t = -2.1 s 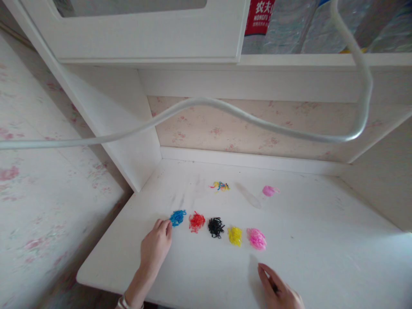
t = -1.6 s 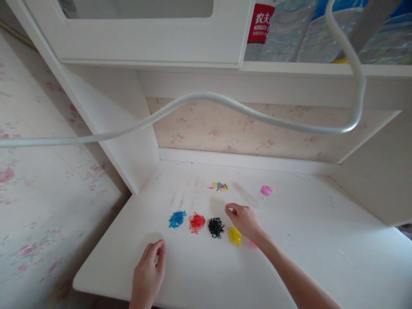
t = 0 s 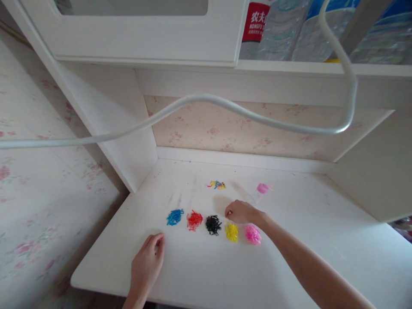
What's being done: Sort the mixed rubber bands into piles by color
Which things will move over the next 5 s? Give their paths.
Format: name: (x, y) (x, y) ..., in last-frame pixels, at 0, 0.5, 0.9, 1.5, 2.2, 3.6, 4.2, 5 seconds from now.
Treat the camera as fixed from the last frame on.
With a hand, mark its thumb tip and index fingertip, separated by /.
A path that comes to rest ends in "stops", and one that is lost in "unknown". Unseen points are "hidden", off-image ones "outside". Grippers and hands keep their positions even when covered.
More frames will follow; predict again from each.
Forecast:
blue rubber band: hidden hidden hidden (216, 188) (202, 197) hidden hidden hidden
left hand: (163, 239)/(164, 237) (163, 240)/(164, 237) (181, 229)/(181, 228) (217, 190)/(215, 189) (199, 198)/(199, 199) (170, 238)/(170, 237) (169, 238)/(171, 237) (172, 240)/(173, 239)
right hand: (232, 216)/(226, 218) (235, 218)/(228, 224) (260, 234)/(251, 234) (271, 255)/(265, 251) (270, 255)/(264, 252) (230, 203)/(227, 204) unknown

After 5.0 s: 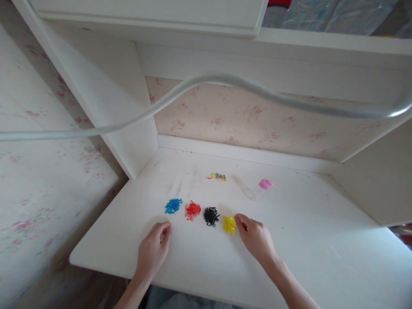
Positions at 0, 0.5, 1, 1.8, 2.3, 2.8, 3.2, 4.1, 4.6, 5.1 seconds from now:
yellow rubber band: (234, 218) (234, 227) hidden hidden hidden hidden hidden hidden hidden hidden
yellow rubber band: hidden hidden hidden hidden (211, 177) (209, 178) (207, 178) (218, 191) (227, 223) (229, 221)
left hand: (170, 228)/(170, 227) (171, 229)/(171, 227) (200, 211)/(201, 212) (216, 177)/(213, 173) (211, 177)/(209, 173) unknown
right hand: (238, 218)/(235, 220) (239, 229)/(236, 231) (262, 248)/(258, 248) stops

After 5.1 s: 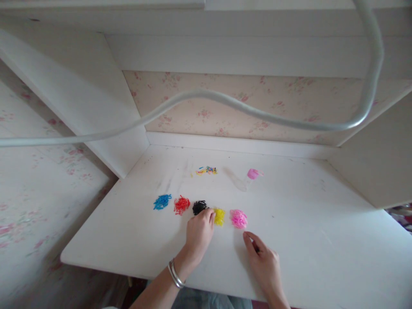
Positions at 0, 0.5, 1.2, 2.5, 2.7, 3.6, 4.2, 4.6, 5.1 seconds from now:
black rubber band: hidden hidden hidden (215, 170) (215, 169) (205, 207) (202, 217) stops
left hand: (212, 214)/(214, 217) (203, 219)/(205, 218) (157, 234)/(158, 231) (157, 236)/(159, 234) (157, 236)/(160, 234) (160, 238)/(163, 236) stops
right hand: (246, 237)/(243, 236) (246, 237)/(243, 236) (238, 228)/(238, 228) (215, 170)/(218, 168) (216, 169)/(218, 167) (209, 210)/(209, 214) (208, 217)/(206, 219) (204, 239)/(207, 227) (204, 230)/(210, 214)

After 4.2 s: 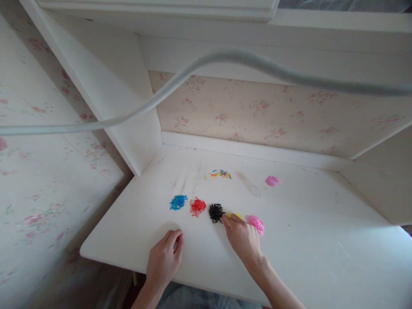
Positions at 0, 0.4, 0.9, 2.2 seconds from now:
left hand: (181, 239)/(183, 237) (182, 238)/(184, 236) (183, 239)/(184, 236) (210, 177)/(208, 179)
right hand: (228, 221)/(224, 223) (225, 243)/(225, 232) (224, 234)/(227, 218) (248, 245)/(240, 247)

